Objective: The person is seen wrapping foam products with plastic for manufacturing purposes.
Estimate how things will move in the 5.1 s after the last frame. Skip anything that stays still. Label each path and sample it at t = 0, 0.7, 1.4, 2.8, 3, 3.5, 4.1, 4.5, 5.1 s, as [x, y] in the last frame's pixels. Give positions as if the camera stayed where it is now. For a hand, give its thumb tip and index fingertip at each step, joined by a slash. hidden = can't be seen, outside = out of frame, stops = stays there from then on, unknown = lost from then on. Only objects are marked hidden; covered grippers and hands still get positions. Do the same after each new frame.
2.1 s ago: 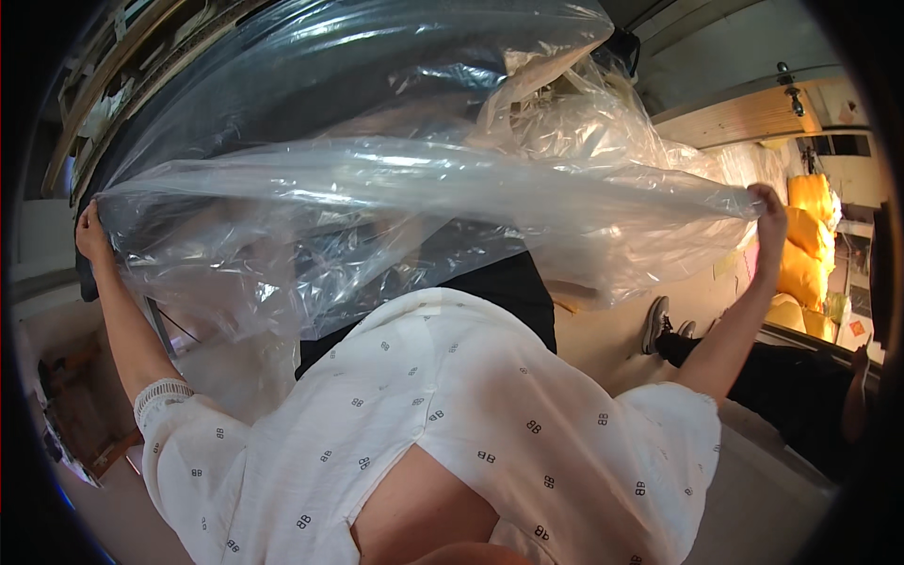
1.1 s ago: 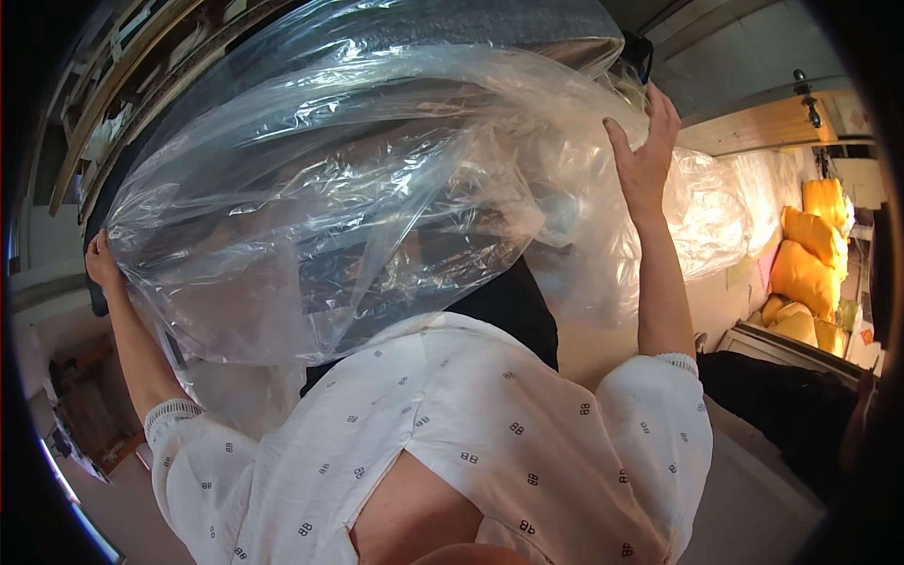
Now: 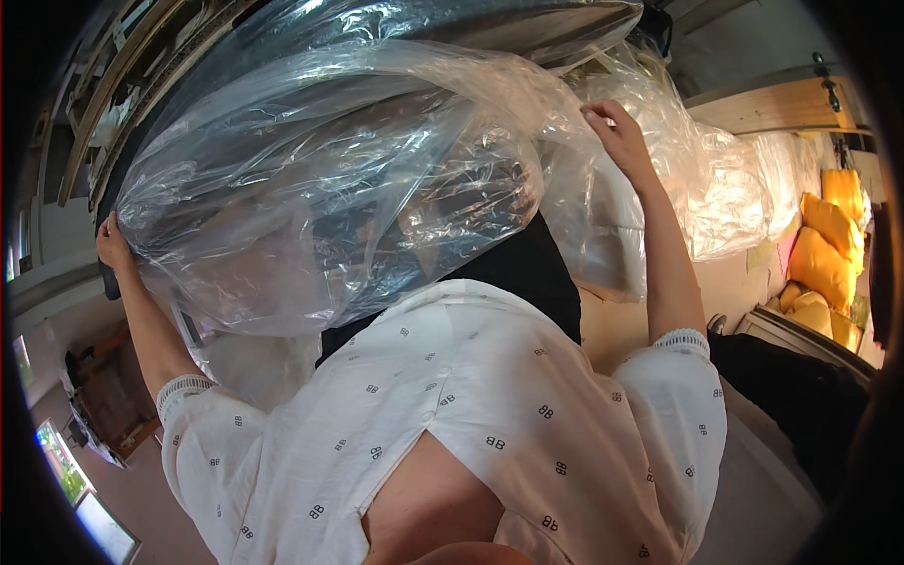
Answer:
large clear plastic sheet: [367, 181] [410, 165] [378, 142] [402, 150] [397, 147] [367, 127] [364, 149] [363, 166] [314, 143]
left hand: [111, 213]/[109, 218] [112, 215]/[111, 218] [115, 213]/[112, 216] [115, 217]/[112, 219] [115, 213]/[112, 216] [113, 219]/[111, 221] [104, 367]/[100, 362] [169, 412]/[167, 405] [101, 242]/[104, 241]
right hand: [586, 119]/[584, 114] [730, 43]/[716, 50] outside [649, 38]/[657, 16] [689, 44]/[681, 26] outside outside outside outside

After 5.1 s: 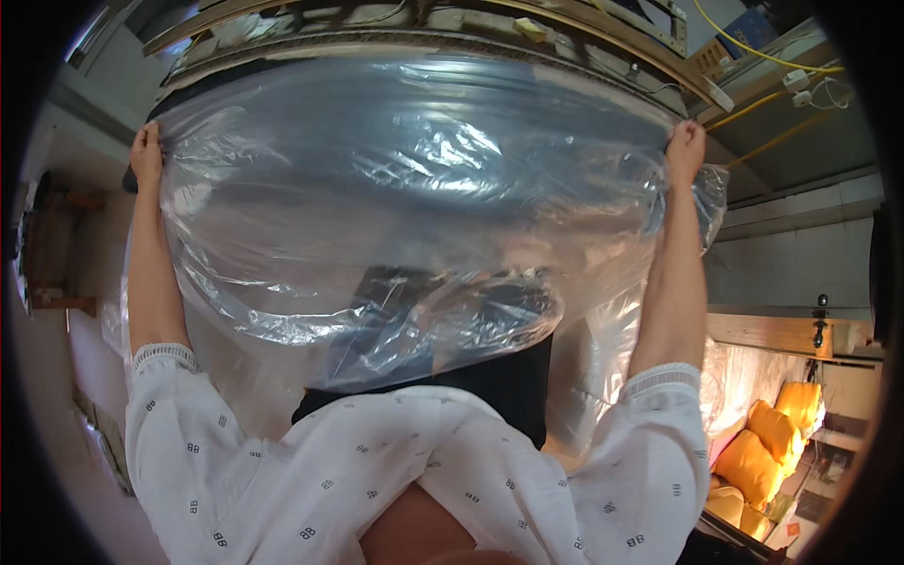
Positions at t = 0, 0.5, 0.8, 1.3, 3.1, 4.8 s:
large clear plastic sheet: [410, 212] [429, 187] [433, 181] [432, 180] [428, 291] [448, 211]
left hand: [148, 124]/[149, 125] [174, 75]/[174, 78] [183, 65]/[179, 72] [156, 81]/[159, 85] unknown
right hand: [678, 119]/[680, 121] [667, 108]/[666, 110] [668, 110]/[682, 121] [682, 111]/[686, 124] [644, 379]/[643, 376] [709, 193]/[711, 205]

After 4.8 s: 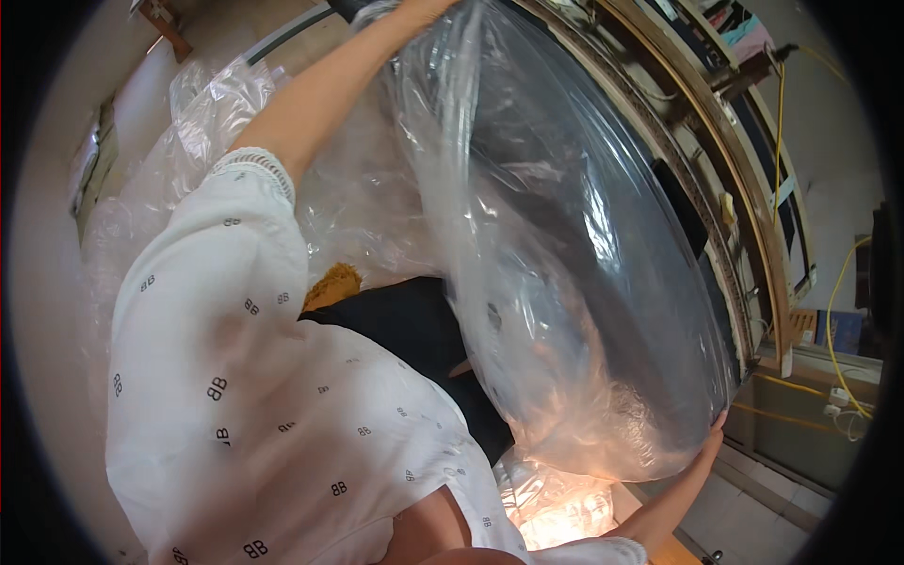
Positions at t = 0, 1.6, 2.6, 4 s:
large clear plastic sheet: [558, 268] [496, 308] [564, 311] [581, 300]
left hand: outside [471, 5]/outside outside outside
right hand: [721, 410]/[713, 420] [581, 461]/[577, 455] [722, 407]/[728, 409] [780, 372]/[781, 364]

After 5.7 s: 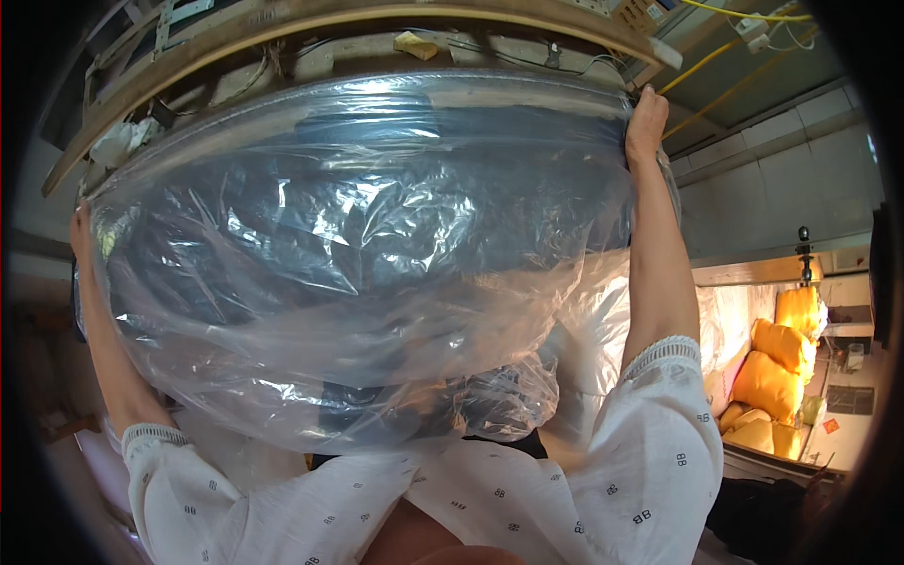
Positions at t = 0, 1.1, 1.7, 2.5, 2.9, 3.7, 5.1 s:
large clear plastic sheet: [367, 261] [369, 315] [397, 328] [409, 337] [416, 317] [508, 389] [508, 389]
black smartphone: [367, 120] [367, 120] [367, 120] [367, 120] [377, 121] [622, 226] hidden
left hand: [86, 207]/[83, 207] [91, 391]/[94, 390] [185, 308]/[182, 299] [203, 355]/[202, 351] [350, 152]/[330, 95] [599, 275]/[558, 185] [672, 222]/[664, 189]
right hand: [648, 90]/[645, 99] [532, 172]/[531, 176] [546, 147]/[557, 152] [559, 119]/[563, 118] [573, 153]/[583, 142] [640, 277]/[618, 238] [667, 203]/[651, 201]

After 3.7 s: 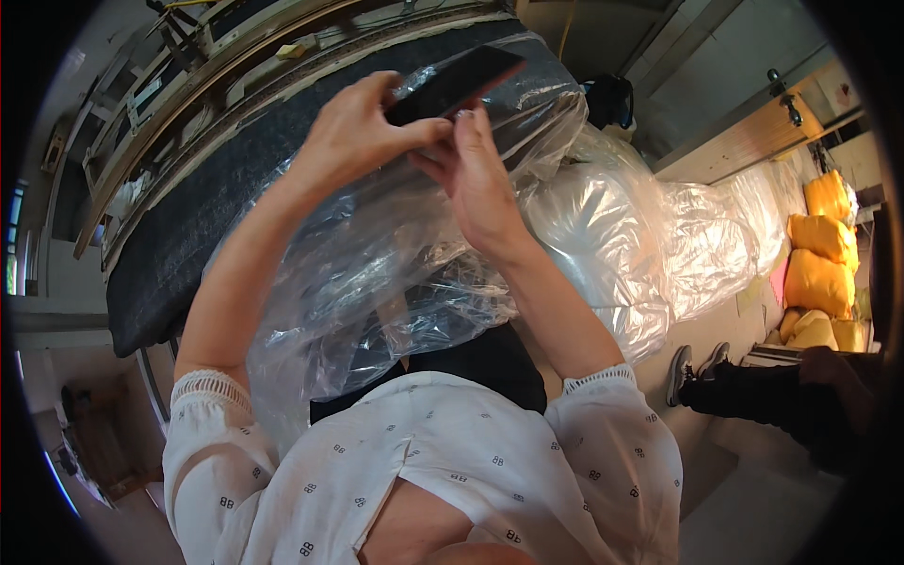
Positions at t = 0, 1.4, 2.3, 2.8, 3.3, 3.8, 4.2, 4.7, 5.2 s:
large clear plastic sheet: [388, 261] [388, 261] [388, 261] [388, 261] [365, 207] [354, 219] [350, 222] [340, 239] [297, 222]
left hand: [434, 131]/[388, 88] [560, 80]/[550, 60] [566, 76]/[557, 61] [548, 17]/[551, 24] [271, 189]/[257, 173] [243, 266]/[234, 263] [235, 296]/[228, 294] [221, 342]/[221, 336] [158, 212]/[159, 208]
right hand: [468, 113]/[439, 95] [619, 97]/[604, 102] [605, 108]/[617, 104] [616, 196]/[606, 192] [520, 82]/[505, 78] [452, 84]/[454, 64] [451, 85]/[451, 70] [454, 52]/[452, 43] [429, 29]/[433, 28]

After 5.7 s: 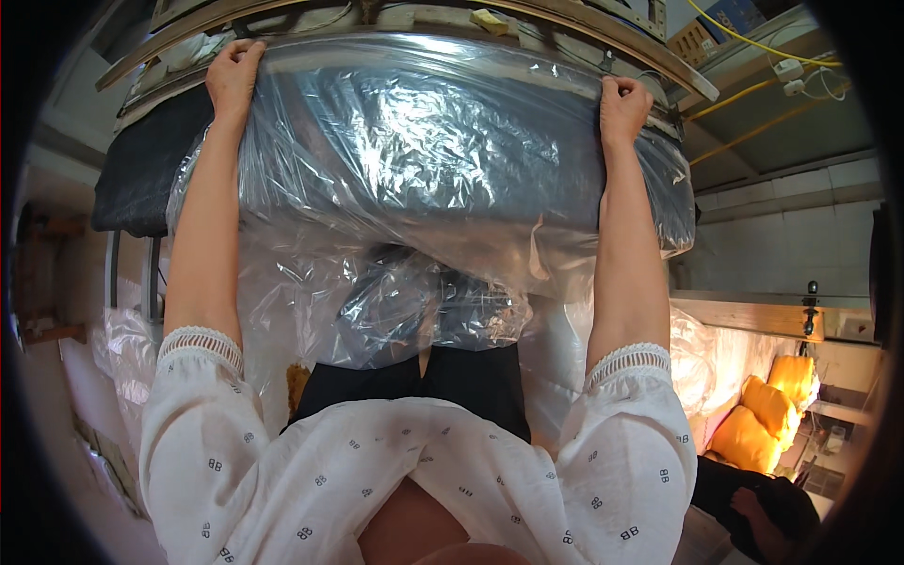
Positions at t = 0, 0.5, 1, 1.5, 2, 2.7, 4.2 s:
large clear plastic sheet: [424, 191] [421, 194] [392, 215] [389, 294] [395, 299] [397, 221] [392, 212]
left hand: [260, 41]/[252, 44] [228, 49]/[224, 64] [119, 134]/[135, 126] [118, 338]/[131, 349] [146, 368]/[150, 362] [165, 121]/[170, 121] [109, 126]/[121, 119]
right hand: [607, 79]/[616, 84] [634, 82]/[642, 95] [617, 122]/[605, 124] [540, 216]/[543, 196] [546, 199]/[555, 196] [607, 83]/[611, 82] [627, 115]/[617, 120]

